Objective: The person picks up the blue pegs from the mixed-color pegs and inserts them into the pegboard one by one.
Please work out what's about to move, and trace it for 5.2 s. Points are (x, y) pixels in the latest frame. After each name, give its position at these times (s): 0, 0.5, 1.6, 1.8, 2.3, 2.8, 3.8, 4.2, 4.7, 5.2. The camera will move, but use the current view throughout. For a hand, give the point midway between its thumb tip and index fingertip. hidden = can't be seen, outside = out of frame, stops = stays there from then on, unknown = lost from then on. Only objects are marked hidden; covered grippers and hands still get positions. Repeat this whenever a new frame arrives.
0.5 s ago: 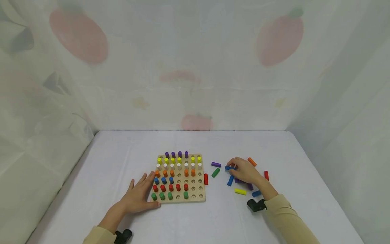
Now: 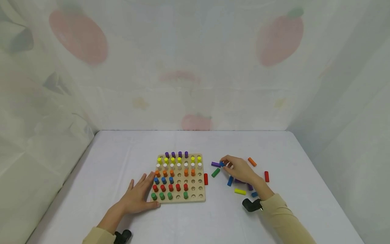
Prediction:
blue peg: (222, 164) (214, 162) (193, 168) (189, 169) (183, 173) (181, 176) (179, 178) stops
right hand: (217, 166) (209, 164) (187, 169) (183, 171) (177, 174) (175, 176) (173, 179) stops

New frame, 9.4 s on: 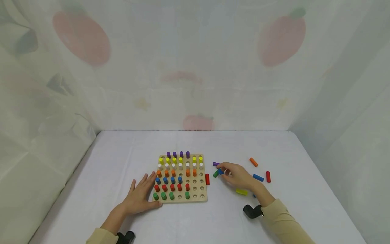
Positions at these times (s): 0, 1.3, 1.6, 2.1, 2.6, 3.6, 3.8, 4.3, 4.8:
blue peg: (221, 171) (204, 170) (201, 172) (195, 174) (191, 177) (188, 179) stops
right hand: (215, 173) (198, 172) (195, 173) (190, 176) (185, 179) (182, 180) (182, 180) (185, 177) (201, 174)

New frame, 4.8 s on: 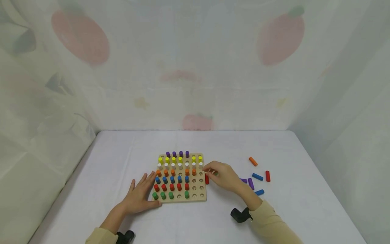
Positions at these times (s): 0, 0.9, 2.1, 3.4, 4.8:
blue peg: (257, 177) hidden (257, 176) (249, 170) (220, 167)
right hand: (201, 173) (239, 167) (252, 177) (243, 172) (213, 170)

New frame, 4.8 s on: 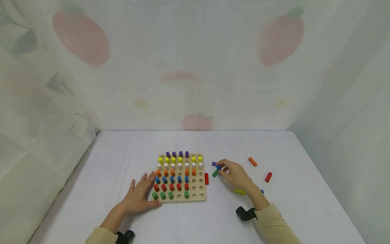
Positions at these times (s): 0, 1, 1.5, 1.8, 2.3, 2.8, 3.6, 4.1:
blue peg: (219, 167) (202, 173) (196, 175) (194, 177) stops
right hand: (213, 170) (196, 175) (190, 177) (188, 178) (188, 179) (189, 180) (199, 178) (216, 178)

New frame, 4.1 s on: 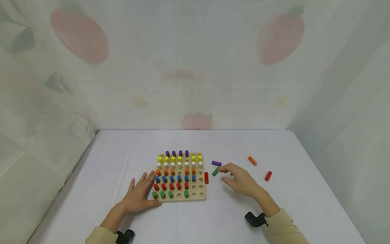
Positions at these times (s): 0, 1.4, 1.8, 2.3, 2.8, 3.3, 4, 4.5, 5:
blue peg: hidden (258, 191) (258, 192) (259, 191) (257, 187) (244, 176) (225, 169) (213, 170) (204, 174)
right hand: (216, 177) (249, 190) (251, 193) (251, 193) (248, 188) (236, 178) (218, 171) (206, 172) (198, 175)

